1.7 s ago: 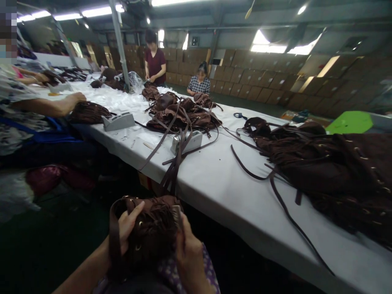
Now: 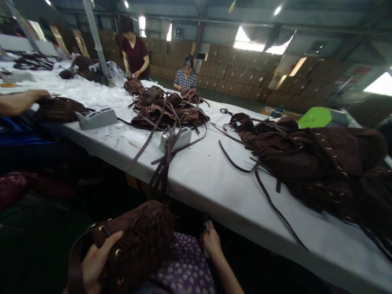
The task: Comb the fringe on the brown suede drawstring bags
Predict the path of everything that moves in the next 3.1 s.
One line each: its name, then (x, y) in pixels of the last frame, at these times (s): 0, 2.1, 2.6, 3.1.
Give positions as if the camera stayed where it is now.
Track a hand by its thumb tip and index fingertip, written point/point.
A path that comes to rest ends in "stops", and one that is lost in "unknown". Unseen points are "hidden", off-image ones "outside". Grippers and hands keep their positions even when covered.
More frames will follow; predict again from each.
brown suede fringed drawstring bag: (134, 245) (108, 254) (125, 245) (123, 241)
small pale comb: (207, 226) (200, 221) (165, 220) (170, 212)
left hand: (127, 232)/(124, 223) (88, 254)/(90, 241) (118, 229)/(115, 215) (111, 223)/(113, 222)
right hand: (195, 220)/(197, 213) (199, 225)/(197, 218) (157, 228)/(157, 217) (172, 222)/(168, 214)

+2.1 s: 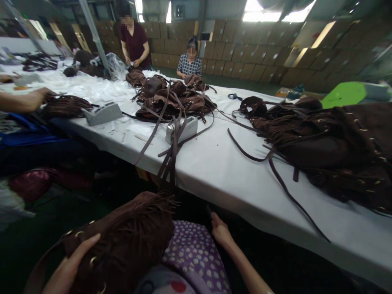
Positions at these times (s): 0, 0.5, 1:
brown suede fringed drawstring bag: (122, 243) (138, 235) (136, 231)
small pale comb: (210, 212) (175, 212) (179, 204)
left hand: (104, 244)/(105, 232) (129, 221)/(126, 208) (123, 216)/(125, 214)
right hand: (210, 216)/(207, 209) (167, 219)/(167, 208) (182, 214)/(177, 206)

